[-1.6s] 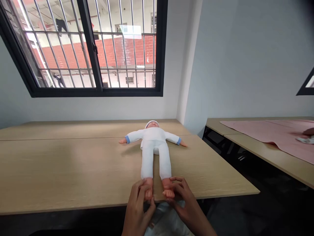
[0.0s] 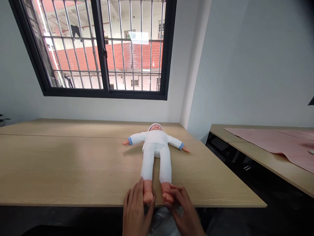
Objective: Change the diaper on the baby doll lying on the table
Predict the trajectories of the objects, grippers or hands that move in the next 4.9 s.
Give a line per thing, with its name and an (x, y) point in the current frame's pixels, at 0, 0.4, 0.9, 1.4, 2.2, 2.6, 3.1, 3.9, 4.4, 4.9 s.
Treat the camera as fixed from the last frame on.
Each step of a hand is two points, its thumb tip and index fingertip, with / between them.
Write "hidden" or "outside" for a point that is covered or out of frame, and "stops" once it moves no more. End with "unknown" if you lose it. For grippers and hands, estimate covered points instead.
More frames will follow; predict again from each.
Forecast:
left hand: (151, 198)/(145, 181) (151, 202)/(152, 194) (153, 202)/(158, 194) (152, 203)/(155, 196) (153, 202)/(154, 199) (150, 201)/(151, 200) (149, 203)/(146, 207) (149, 204)/(149, 207) (151, 202)/(150, 202) (151, 203)/(151, 201)
right hand: (168, 201)/(165, 194) (167, 202)/(165, 193) (167, 202)/(162, 192) (167, 202)/(162, 191) (168, 200)/(165, 195) (168, 201)/(167, 197) (169, 201)/(173, 203) (172, 202)/(172, 204) (172, 202)/(171, 201) (170, 202)/(168, 199)

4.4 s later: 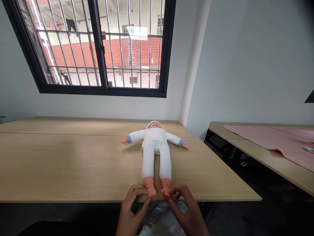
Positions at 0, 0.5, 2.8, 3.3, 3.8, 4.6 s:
white disposable diaper: (161, 222) (161, 222) hidden (170, 219) (176, 209) (196, 159)
right hand: (170, 197)/(170, 196) (169, 197)/(167, 194) (182, 200)/(180, 193) outside/(189, 209) unknown

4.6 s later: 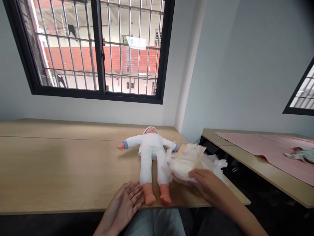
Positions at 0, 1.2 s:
white disposable diaper: (191, 164) (190, 175)
left hand: (132, 182)/(140, 181) (149, 169)/(165, 175)
right hand: (194, 181)/(189, 179) (180, 181)/(175, 170)

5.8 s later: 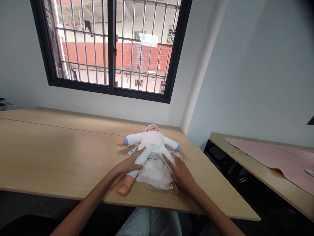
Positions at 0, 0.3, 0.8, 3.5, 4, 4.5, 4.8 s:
white disposable diaper: (155, 172) (154, 172) (154, 163) (159, 144) (158, 148) stops
right hand: (177, 170)/(164, 155) (171, 176)/(160, 168) (166, 165)/(158, 162) (170, 136)/(166, 137) (167, 142)/(167, 143) unknown

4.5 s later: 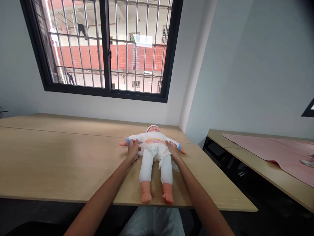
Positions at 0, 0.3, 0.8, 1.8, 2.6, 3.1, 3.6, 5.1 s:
left hand: (140, 138)/(140, 142) (168, 151)/(168, 147) (167, 153)/(170, 151) (168, 155)/(170, 151) (169, 156)/(168, 153) (170, 157)/(169, 156) (169, 154)/(166, 148) (139, 145)/(138, 146)

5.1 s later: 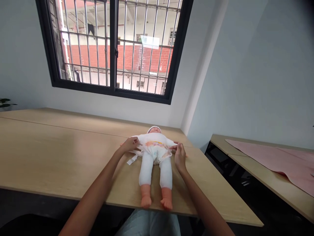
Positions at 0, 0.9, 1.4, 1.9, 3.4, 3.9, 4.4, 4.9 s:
left hand: (140, 144)/(139, 145) (139, 146)/(139, 143) (151, 144)/(149, 142) (152, 140)/(149, 143) (153, 145)/(152, 144) stops
right hand: (179, 143)/(174, 143) (152, 144)/(150, 144) (143, 153)/(147, 138) (150, 144)/(154, 134) (156, 144)/(157, 138) (157, 142)/(157, 137) (156, 144)/(156, 139) (154, 143)/(157, 137)

